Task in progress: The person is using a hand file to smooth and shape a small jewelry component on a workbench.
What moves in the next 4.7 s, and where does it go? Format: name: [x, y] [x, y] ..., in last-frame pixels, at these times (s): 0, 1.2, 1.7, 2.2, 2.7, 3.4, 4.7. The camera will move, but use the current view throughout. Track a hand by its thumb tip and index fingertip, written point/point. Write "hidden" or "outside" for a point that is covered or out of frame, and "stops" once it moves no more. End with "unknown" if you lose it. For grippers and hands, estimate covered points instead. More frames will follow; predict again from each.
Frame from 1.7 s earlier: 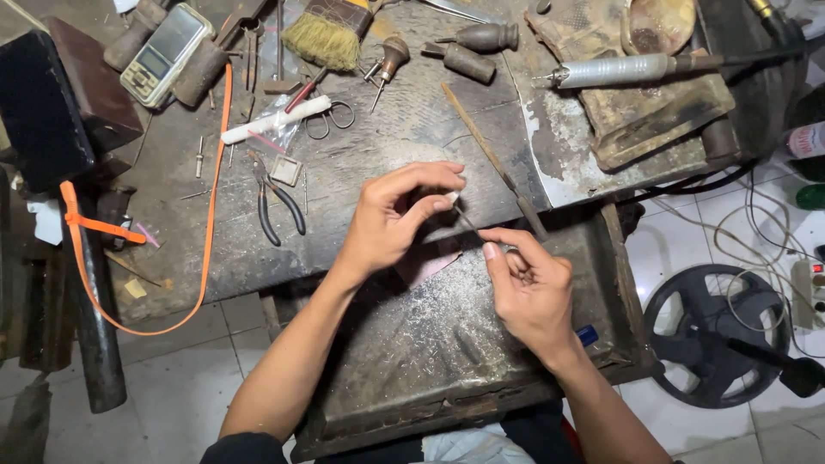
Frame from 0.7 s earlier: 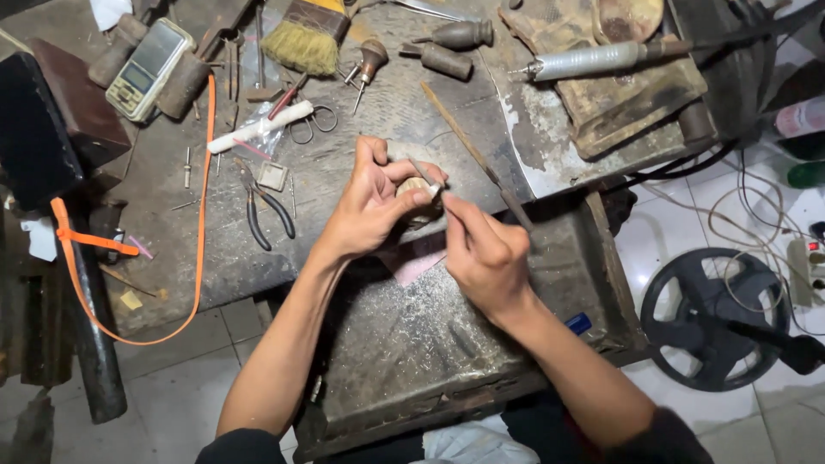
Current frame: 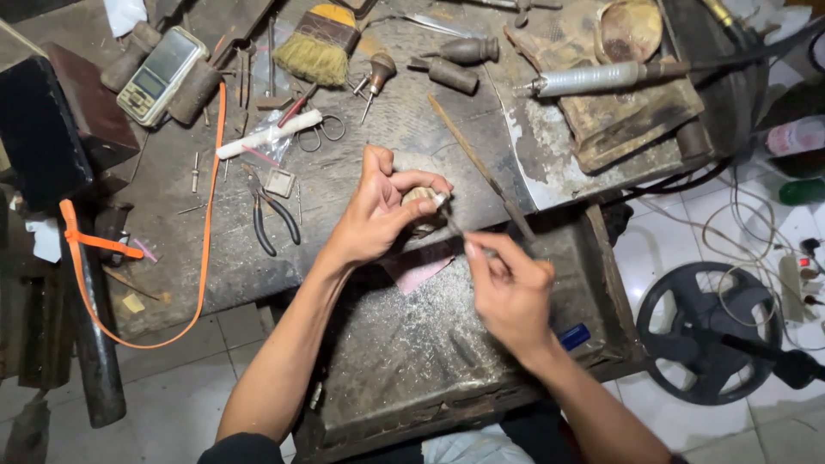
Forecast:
small silver ring: [441, 198] [441, 199] [389, 185] [369, 234] [384, 260] [367, 258] [381, 265]
thin needle file with red tang: [456, 229] [459, 234] [488, 155] [453, 141] stops
yellow-handled bristle brush: [320, 44] [320, 44] [320, 44] [320, 44] [320, 44] [310, 42] [463, 204]
left hand: [435, 204]/[395, 175] [433, 203]/[395, 175] [373, 183]/[391, 186] [359, 233]/[373, 235] [393, 270]/[398, 265] [372, 267]/[379, 268] [389, 281]/[383, 250]
right hand: [468, 252]/[459, 244] [483, 255]/[472, 245] [508, 177]/[508, 163] [505, 185]/[509, 166] [453, 176]/[453, 157] [303, 70]/[323, 48] [450, 236]/[499, 156]

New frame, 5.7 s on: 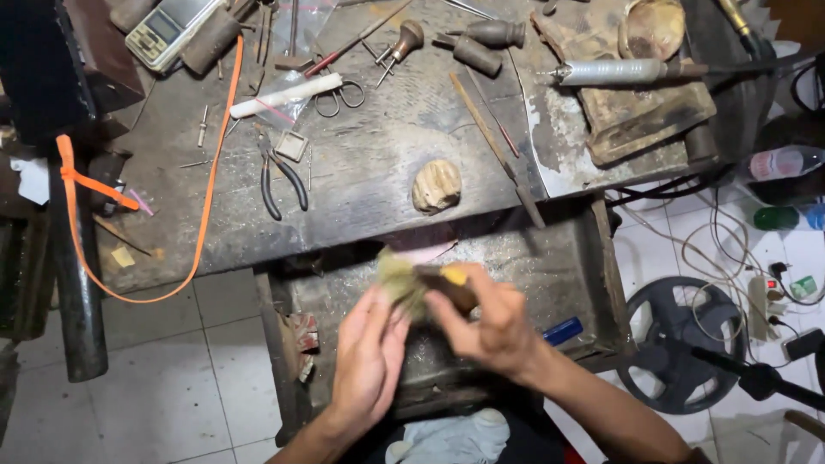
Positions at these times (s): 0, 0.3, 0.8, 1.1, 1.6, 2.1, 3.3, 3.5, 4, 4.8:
small silver ring: [398, 291] [399, 307] [386, 309] [391, 309] [387, 300] [376, 294] [375, 291] [374, 291] [391, 272] [425, 237]
yellow-handled bristle brush: [425, 286] [491, 243] [502, 71] [445, 133] [492, 213] [487, 221] [374, 281] [426, 255] [282, 206] [250, 181]
left hand: [389, 294]/[411, 270] [395, 313]/[406, 322] [387, 316]/[396, 314] [397, 321]/[396, 318] [394, 313]/[395, 305] [384, 305]/[366, 295] [366, 291]/[342, 268] [379, 301]/[381, 282] [378, 297]/[373, 278] [423, 247]/[420, 222]
right hand: [429, 296]/[440, 278] [491, 269]/[513, 262] [505, 71]/[518, 54] [472, 135]/[444, 128] [498, 257]/[493, 214] [491, 257]/[490, 221] [427, 314]/[397, 277] [435, 268]/[443, 237] [279, 194]/[272, 150] [524, 169]/[530, 160]

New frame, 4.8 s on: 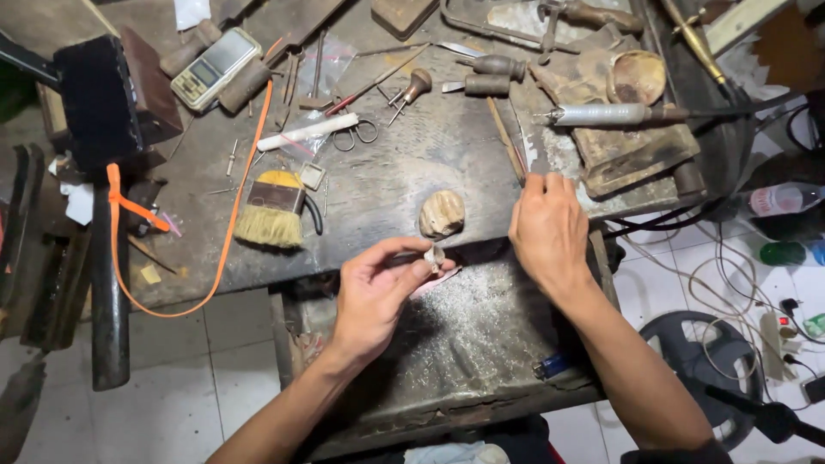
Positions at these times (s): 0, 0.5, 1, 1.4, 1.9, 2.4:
small silver ring: [433, 256] [444, 242] [459, 226] [458, 232] [458, 209] hidden
long rusty hand file: [512, 152] [541, 181] [525, 217] [513, 223] [481, 232] [473, 230]
left hand: [431, 266]/[429, 243] [442, 252]/[434, 222] [457, 241]/[446, 212] [460, 247]/[445, 214] [458, 220]/[448, 207] [451, 225]/[447, 207]
right hand: [526, 197]/[531, 189] [561, 234]/[564, 218] [539, 273]/[539, 254] [530, 277]/[534, 250] [494, 286]/[493, 253] [485, 288]/[485, 255]

